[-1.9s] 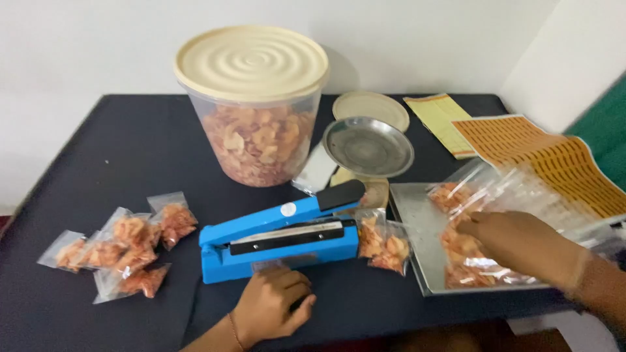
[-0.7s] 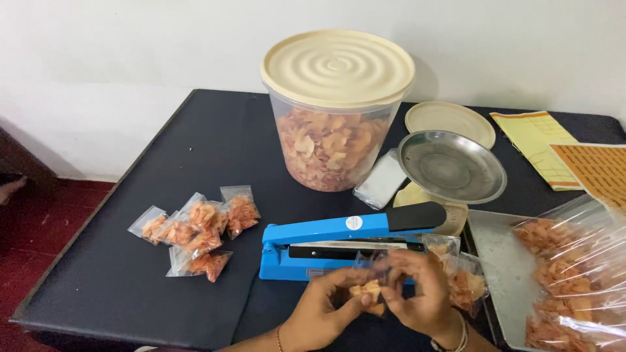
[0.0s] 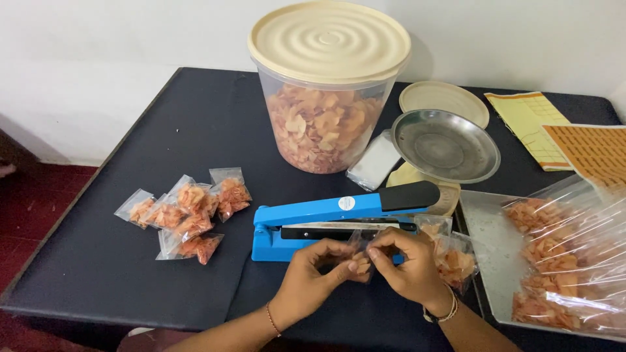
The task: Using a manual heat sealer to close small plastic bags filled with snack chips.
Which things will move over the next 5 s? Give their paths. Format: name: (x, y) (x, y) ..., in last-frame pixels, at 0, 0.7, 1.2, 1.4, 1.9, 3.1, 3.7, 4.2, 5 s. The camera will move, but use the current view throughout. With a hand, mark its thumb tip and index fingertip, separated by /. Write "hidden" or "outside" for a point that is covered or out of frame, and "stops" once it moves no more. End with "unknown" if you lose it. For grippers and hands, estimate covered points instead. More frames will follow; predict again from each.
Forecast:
left hand: (356, 266)/(357, 254) (341, 248)/(346, 249) (338, 245)/(342, 248) (341, 249)/(344, 253) (343, 257)/(345, 252) (334, 250)/(338, 245) (342, 254)/(333, 236) (362, 280)/(358, 265) (354, 266)/(349, 248)
right hand: (370, 249)/(369, 253) (372, 248)/(373, 253) (378, 243)/(374, 250) (381, 244)/(378, 258) (381, 246)/(378, 257) (367, 252)/(369, 241) (372, 244)/(371, 237) (375, 234)/(374, 225) (373, 236)/(372, 216)

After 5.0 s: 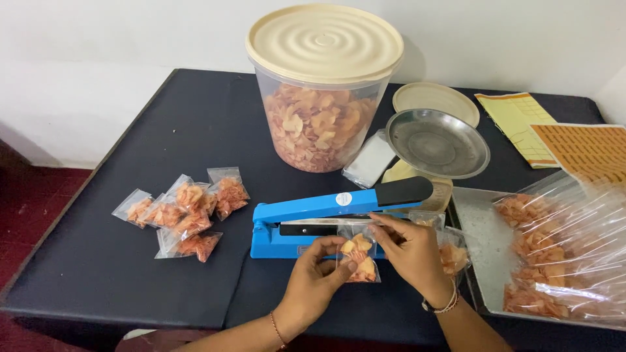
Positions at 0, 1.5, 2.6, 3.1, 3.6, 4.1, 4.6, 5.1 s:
left hand: (354, 261)/(348, 244) (360, 270)/(356, 234) (362, 272)/(355, 242) (361, 272)/(353, 243) (356, 272)/(349, 239) (357, 270)/(349, 237) (349, 259)/(351, 239) (345, 255)/(352, 238)
right hand: (371, 231)/(370, 213) (370, 235)/(368, 215) (368, 238)/(365, 232) (363, 249)/(358, 226) (360, 252)/(356, 224) (361, 250)/(354, 223) (362, 247)/(354, 225) (409, 243)/(430, 202)

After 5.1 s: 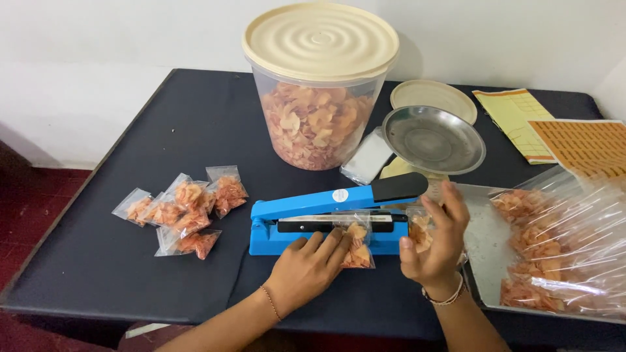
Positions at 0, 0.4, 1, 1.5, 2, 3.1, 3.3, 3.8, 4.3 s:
left hand: (343, 252)/(350, 235) (342, 251)/(351, 235) (345, 254)/(350, 237) (344, 252)/(349, 238) (344, 250)/(350, 233) (348, 258)/(360, 245) (349, 257)/(359, 247) (349, 256)/(359, 246) (368, 300)/(378, 271)
right hand: (406, 239)/(426, 198) (393, 217)/(405, 188) (391, 213)/(399, 193) (387, 215)/(392, 189) (388, 215)/(393, 190) (370, 184)/(387, 201) (360, 190)/(388, 196) (353, 177)/(352, 187) (345, 181)/(352, 196)

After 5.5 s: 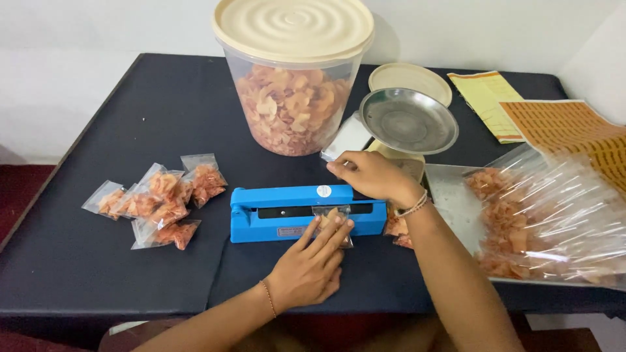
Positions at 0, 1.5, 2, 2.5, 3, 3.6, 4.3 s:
left hand: (341, 273)/(340, 253) (343, 272)/(351, 236) (341, 266)/(341, 230) (337, 264)/(344, 240) (337, 274)/(320, 276) (329, 248)/(327, 238) (329, 248)/(329, 232)
right hand: (329, 165)/(333, 172) (356, 222)/(363, 228) (350, 217)/(343, 197) (352, 208)/(344, 199) (349, 204)/(344, 202) (348, 203)/(341, 199) (345, 203)/(339, 196)

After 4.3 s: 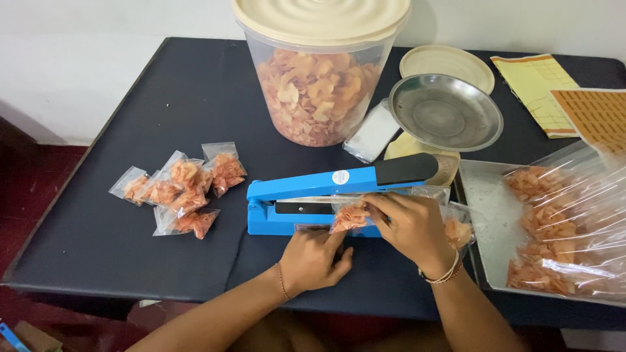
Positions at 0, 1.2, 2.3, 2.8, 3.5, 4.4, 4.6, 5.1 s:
small clear bag of chips: (351, 215) (350, 215) (346, 227) (354, 249) (340, 241) (346, 246) stops
left hand: (350, 248)/(351, 232) (351, 251)/(350, 227) (353, 249)/(340, 249) (329, 236)/(349, 221) (327, 223)/(338, 219) (336, 230)/(336, 235) stops
right hand: (369, 203)/(363, 195) (366, 204)/(361, 194) (358, 211)/(351, 207) (377, 230)/(360, 228) (367, 250)/(359, 227) (358, 231)/(360, 234) stops

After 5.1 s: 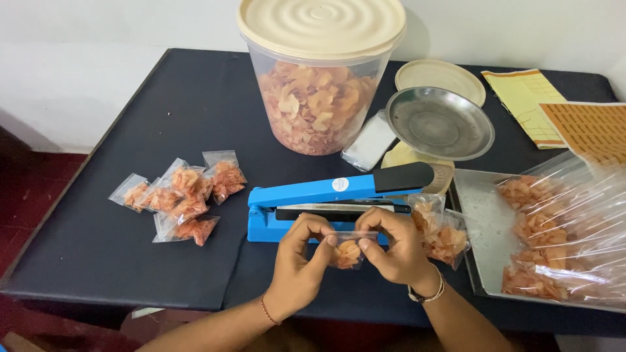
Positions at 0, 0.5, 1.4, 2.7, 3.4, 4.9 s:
small clear bag of chips: (346, 251) (355, 254) (448, 264) (455, 258) (457, 263) (463, 250)
left hand: (333, 236)/(333, 242) (343, 242)/(343, 245) (364, 286)/(368, 276) (363, 299)/(370, 293) (362, 297)/(369, 288) (365, 287)/(370, 268)
right hand: (360, 239)/(362, 242) (364, 245)/(370, 250) (469, 250)/(472, 243) (474, 241)/(477, 223) (479, 241)/(477, 232) (494, 231)/(487, 221)

